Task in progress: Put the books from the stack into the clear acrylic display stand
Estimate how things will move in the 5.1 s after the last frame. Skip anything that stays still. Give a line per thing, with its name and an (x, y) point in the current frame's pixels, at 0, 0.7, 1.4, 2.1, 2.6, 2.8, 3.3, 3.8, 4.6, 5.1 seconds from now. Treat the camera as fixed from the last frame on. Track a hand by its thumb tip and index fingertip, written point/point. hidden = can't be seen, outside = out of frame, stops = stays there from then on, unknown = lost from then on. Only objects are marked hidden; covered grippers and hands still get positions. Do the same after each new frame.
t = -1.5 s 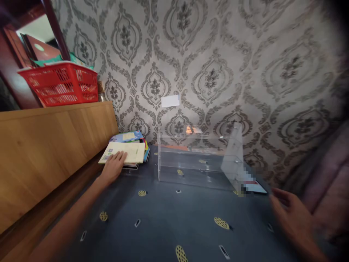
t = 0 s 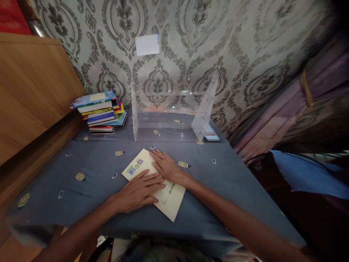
cream and green paperback book: (153, 183) (155, 180) (154, 177) (156, 175) (155, 178) (160, 191) (161, 196) (160, 153) (159, 166) (159, 169)
left hand: (158, 201)/(165, 187) (157, 160)/(163, 153) (162, 180)/(168, 169) (170, 210)/(182, 202) (150, 192)/(156, 175) (150, 209)/(157, 186) (140, 215)/(152, 205) (139, 154)/(146, 151) (144, 153)/(142, 151) (150, 154)/(152, 148)
right hand: (153, 164)/(149, 154) (160, 168)/(159, 156) (162, 153)/(157, 147) (162, 155)/(158, 148) (170, 200)/(162, 178) (179, 237)/(166, 195) (179, 231)/(168, 219) (182, 159)/(179, 162) (170, 158)/(173, 162) (174, 159)/(170, 157)

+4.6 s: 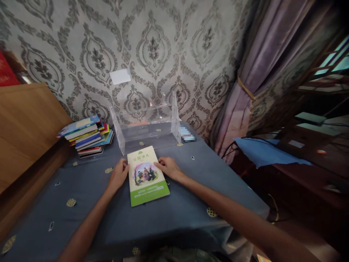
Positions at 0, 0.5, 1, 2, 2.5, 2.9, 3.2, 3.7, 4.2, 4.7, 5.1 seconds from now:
left hand: (130, 164)/(129, 163) (138, 164)/(139, 158) (151, 157)/(155, 152) (161, 201)/(170, 193) (162, 202)/(167, 199) (157, 183)/(154, 179) (161, 167)/(156, 164) (160, 163)/(155, 167) (159, 163)/(155, 167) (147, 187)/(148, 172) (147, 203)/(150, 177)
right hand: (154, 163)/(157, 167) (158, 164)/(155, 163) (159, 164)/(155, 164) (163, 161)/(156, 156) (156, 155)/(152, 152) (166, 156)/(160, 154) (167, 154)/(161, 151) (171, 152)/(165, 148) (171, 152)/(166, 147) (163, 161)/(157, 156) (156, 160)/(150, 154)

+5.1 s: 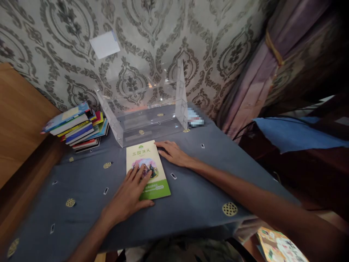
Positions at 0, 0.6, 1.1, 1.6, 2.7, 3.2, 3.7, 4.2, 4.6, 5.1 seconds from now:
left hand: (152, 201)/(153, 172) (152, 192)/(154, 178) (151, 191)/(153, 179) (151, 192)/(154, 180) (130, 158)/(132, 151) stops
right hand: (159, 152)/(152, 145) (163, 161)/(155, 158) (163, 170)/(157, 166) (163, 181)/(156, 168) (164, 191)/(154, 169) (164, 191)/(153, 169) (164, 192)/(153, 168) (149, 157)/(148, 146) (149, 156)/(150, 142) (148, 156)/(149, 142)

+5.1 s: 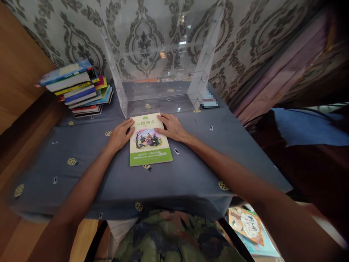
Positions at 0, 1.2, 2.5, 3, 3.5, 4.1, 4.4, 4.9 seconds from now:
cream and green paperback book: (149, 138) (149, 140) (147, 144) (147, 145) (147, 144) (147, 144) (149, 147) (158, 134)
left hand: (133, 128)/(135, 122) (133, 128)/(135, 121) (133, 130)/(136, 123) (133, 130)/(137, 123) (149, 159)/(156, 144) (139, 136)/(135, 125) (135, 128)/(136, 128) (136, 101)/(145, 108)
right hand: (153, 129)/(155, 117) (154, 129)/(156, 116) (159, 155)/(157, 151) (153, 132)/(153, 121) (158, 131)/(156, 121) (157, 161)/(156, 135) (157, 154)/(157, 131) (174, 113)/(163, 115)

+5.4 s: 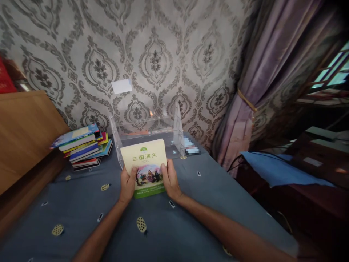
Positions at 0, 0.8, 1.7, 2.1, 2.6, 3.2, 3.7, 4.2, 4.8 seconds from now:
cream and green paperback book: (146, 170) (142, 203) (143, 201) (142, 200) (138, 204) (142, 199) (142, 200) (141, 203) (142, 203)
left hand: (135, 165)/(137, 160) (153, 189)/(151, 183) (162, 197)/(159, 201) (164, 206)/(161, 201) (128, 237)/(135, 215) (149, 239)/(151, 224) (149, 240)/(151, 224) (135, 197)/(136, 185) (125, 184)/(127, 176)
right hand: (163, 165)/(160, 165) (169, 178)/(169, 181) (169, 176)/(166, 181) (167, 183)/(166, 188) (163, 181)/(158, 180) (153, 189)/(148, 178) (155, 219)/(148, 190) (153, 221)/(147, 186) (151, 217)/(149, 181)

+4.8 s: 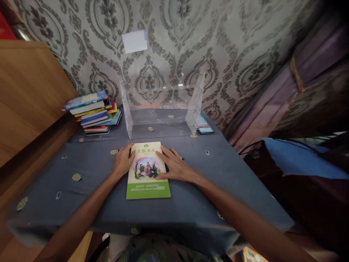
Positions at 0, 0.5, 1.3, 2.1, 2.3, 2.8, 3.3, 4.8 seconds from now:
cream and green paperback book: (148, 169) (147, 169) (152, 143) (162, 162) (163, 163) (161, 164) stops
left hand: (134, 151)/(135, 145) (135, 149)/(134, 150) (131, 128)/(138, 133) (146, 166)/(159, 161) (143, 169)/(160, 164) (145, 149)/(149, 144) (145, 150)/(149, 145) (163, 143)/(173, 141)
right hand: (156, 180)/(156, 152) (156, 179)/(155, 148) (173, 142)/(166, 138) (176, 161)/(168, 157) (179, 162)/(169, 160) (159, 153)/(150, 149) (151, 150)/(149, 144) (176, 138)/(172, 131)

